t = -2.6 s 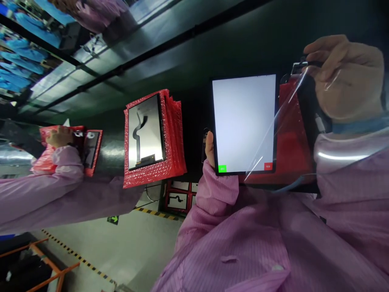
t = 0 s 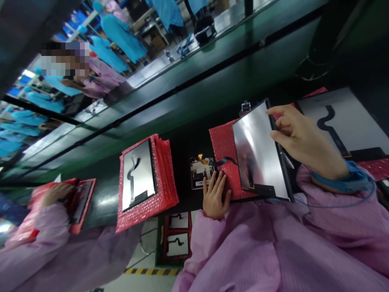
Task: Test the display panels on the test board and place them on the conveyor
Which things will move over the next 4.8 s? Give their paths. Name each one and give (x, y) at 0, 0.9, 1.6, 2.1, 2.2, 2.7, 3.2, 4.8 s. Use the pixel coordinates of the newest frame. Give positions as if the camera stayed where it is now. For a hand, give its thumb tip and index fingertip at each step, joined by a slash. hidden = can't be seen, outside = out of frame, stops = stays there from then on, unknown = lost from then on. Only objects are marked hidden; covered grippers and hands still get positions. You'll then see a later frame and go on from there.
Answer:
display panel with black flex cable: (260, 154) (243, 154) (240, 152) (239, 153) (239, 152) (242, 153) (239, 148) (133, 177)
red bubble-wrap sleeve: (226, 154) (226, 154) (226, 154) (226, 154) (226, 154) (246, 164) (244, 159) (137, 186)
orange test-board flex cable: (204, 160) (204, 160) (214, 151) (215, 152) (216, 152) (201, 142) stops
left hand: (228, 190)/(226, 174) (208, 163)/(212, 157) (215, 151)/(216, 156) (215, 151)/(216, 155) (215, 150)/(216, 155) (221, 169)/(202, 154) (239, 177)/(215, 161) (145, 203)/(137, 196)
right hand: (269, 133)/(263, 116) (234, 138)/(233, 139) (221, 153)/(220, 155) (218, 153)/(221, 155) (218, 152)/(221, 155) (248, 116)/(252, 117) (247, 108)/(251, 102) (243, 117)/(244, 99)

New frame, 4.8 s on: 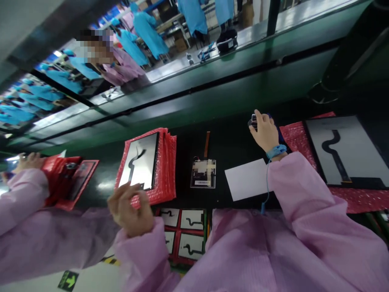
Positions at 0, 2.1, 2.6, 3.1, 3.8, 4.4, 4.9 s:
display panel with black flex cable: (345, 152) hidden (247, 154) (251, 153) (248, 161) (247, 162) (244, 161)
red bubble-wrap sleeve: (334, 166) (338, 202) (237, 174) (241, 172) (246, 169) (246, 167) (245, 164)
blue marker pen: (273, 127) (273, 127) (273, 127) (273, 127) (273, 127) (273, 127) (281, 166)
left hand: (145, 192)/(140, 184) (323, 197)/(312, 176) (218, 156)/(234, 155) unknown

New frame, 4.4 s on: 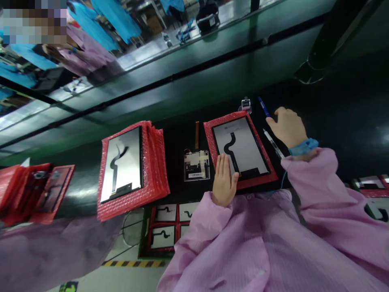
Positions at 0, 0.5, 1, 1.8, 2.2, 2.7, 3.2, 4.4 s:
blue marker pen: (264, 108) (276, 148) (309, 167) (261, 169) (255, 168) (245, 174) (262, 115) (263, 117)
left hand: (236, 173)/(228, 155) (240, 180)/(234, 164) (235, 199)/(237, 207) (228, 183)/(230, 175) (228, 184)/(231, 181) (227, 189)/(231, 191) (203, 135)/(190, 124) (200, 129)/(201, 133)
right hand: (267, 121)/(271, 117) (259, 152)/(262, 152) (305, 155)/(291, 159) (246, 163)/(255, 172) (235, 166)/(246, 175) (221, 178)/(217, 183) (259, 124)/(261, 122) (223, 136)/(217, 132)

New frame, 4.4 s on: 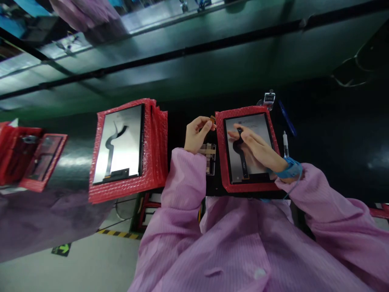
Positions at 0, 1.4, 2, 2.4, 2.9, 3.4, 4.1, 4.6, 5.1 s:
display panel with black flex cable: (250, 148) (249, 146) (249, 146) (249, 146) (250, 147) (250, 148) (250, 148) (253, 147) (210, 151)
orange test-board flex cable: (211, 121) (217, 143) (219, 142) (219, 142) (220, 143) (210, 136) (210, 136) (210, 136) hidden
left hand: (213, 120)/(213, 124) (223, 145)/(221, 149) (225, 145)/(221, 149) (226, 144)/(225, 147) (226, 146)/(223, 147) (209, 169)/(209, 161) (215, 174)/(217, 163) (235, 177)/(229, 161) (191, 137)/(202, 126)
right hand: (239, 133)/(231, 126) (229, 145)/(230, 151) (228, 146)/(230, 152) (228, 145)/(230, 151) (228, 147)/(227, 151) (240, 132)/(233, 131) (274, 151)/(265, 145) (275, 166)/(278, 152) (227, 169)/(223, 151)

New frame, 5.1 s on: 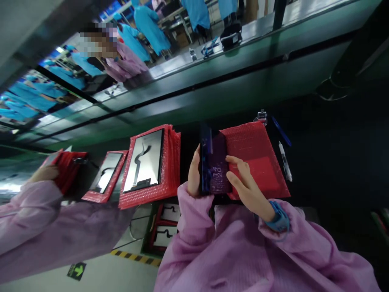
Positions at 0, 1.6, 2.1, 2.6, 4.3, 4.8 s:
display panel with black flex cable: (213, 161) (229, 154) (228, 153) (228, 153) hidden (228, 152)
left hand: (197, 150)/(206, 142) (204, 162)/(220, 154) unknown
right hand: (226, 174)/(223, 160) (225, 166)/(218, 158) unknown

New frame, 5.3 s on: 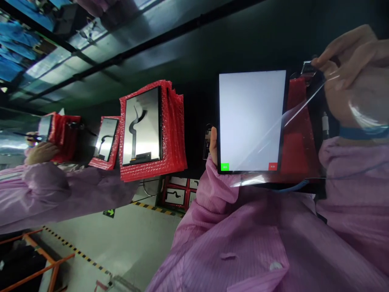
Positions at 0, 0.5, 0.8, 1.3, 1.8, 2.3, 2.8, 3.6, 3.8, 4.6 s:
display panel with black flex cable: (252, 122) (254, 121) (255, 122) (264, 125) (292, 123) (293, 126) (298, 138) (279, 131) (279, 135) (275, 134)
orange test-board flex cable: hidden hidden hidden (233, 115) (233, 115) (233, 115) (233, 115) (233, 115) (233, 115) (239, 123)
clear protective film: (298, 134) (299, 136) (285, 133) hidden hidden hidden hidden hidden hidden hidden
left hand: (213, 127)/(235, 124) (214, 128)/(235, 123) (218, 126)/(238, 122) (257, 126)/(261, 106) (247, 150)/(252, 144) (227, 159)/(232, 148) (244, 173)/(245, 154) (247, 173)/(248, 154) (244, 164)/(248, 155) (243, 122)/(242, 130)
right hand: (321, 81)/(342, 92) (342, 67)/(350, 85) (312, 75)/(317, 82) (298, 73)/(291, 48) (306, 63)/(304, 46) (306, 64)/(305, 36) (323, 76)/(312, 69) (294, 108)/(297, 101) (278, 102)/(274, 102) (245, 129)/(246, 132)

